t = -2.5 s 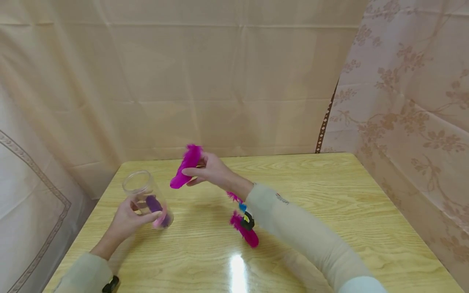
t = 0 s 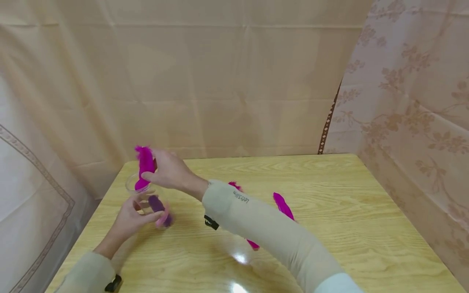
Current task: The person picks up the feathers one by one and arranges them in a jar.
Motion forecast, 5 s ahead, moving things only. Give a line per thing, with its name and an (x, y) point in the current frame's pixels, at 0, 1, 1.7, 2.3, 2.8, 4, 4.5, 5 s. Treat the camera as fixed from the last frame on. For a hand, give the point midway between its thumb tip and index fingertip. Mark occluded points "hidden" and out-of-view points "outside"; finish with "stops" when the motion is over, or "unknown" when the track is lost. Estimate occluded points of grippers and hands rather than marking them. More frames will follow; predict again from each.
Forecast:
broad magenta feather: (145, 168) (142, 171) (162, 209) stops
right hand: (142, 167) (143, 170) (144, 168) (165, 164) (195, 165) (244, 206) (248, 209) (249, 208)

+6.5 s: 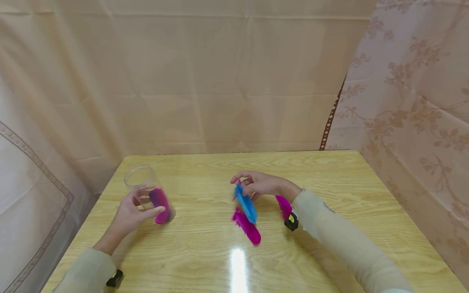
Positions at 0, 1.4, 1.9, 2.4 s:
blue feather: (245, 203) (218, 190) (210, 175) (203, 175)
right hand: (238, 188) (222, 182) (219, 173) (210, 173)

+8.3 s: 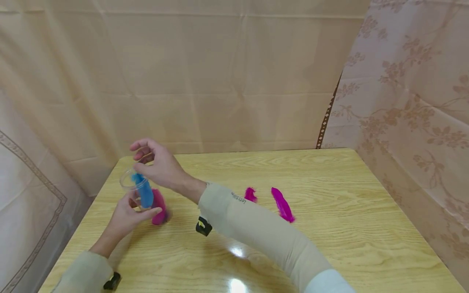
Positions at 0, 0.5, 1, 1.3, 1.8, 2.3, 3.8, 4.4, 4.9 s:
long magenta feather: (248, 229) (248, 229) (248, 229) (248, 229) (248, 229) (249, 228) (254, 227) (248, 225) (245, 215)
right hand: (133, 158) (149, 156) (181, 174) (209, 188) (231, 211) (234, 218) (233, 225) (228, 219) (221, 208)

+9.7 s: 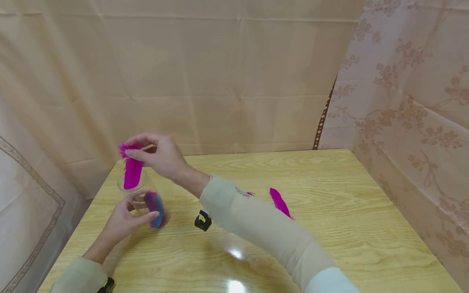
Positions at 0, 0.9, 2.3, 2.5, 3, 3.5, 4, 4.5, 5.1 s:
long magenta feather: (133, 166) (137, 176) (140, 185) (154, 208) stops
small fluffy magenta feather: (250, 194) (250, 194) (250, 194) (250, 194) (250, 194) (250, 194) (250, 194) (250, 194) (245, 205)
right hand: (127, 150) (128, 161) (127, 162) (127, 161) (134, 158) (149, 162) (182, 175) (226, 188) (248, 195)

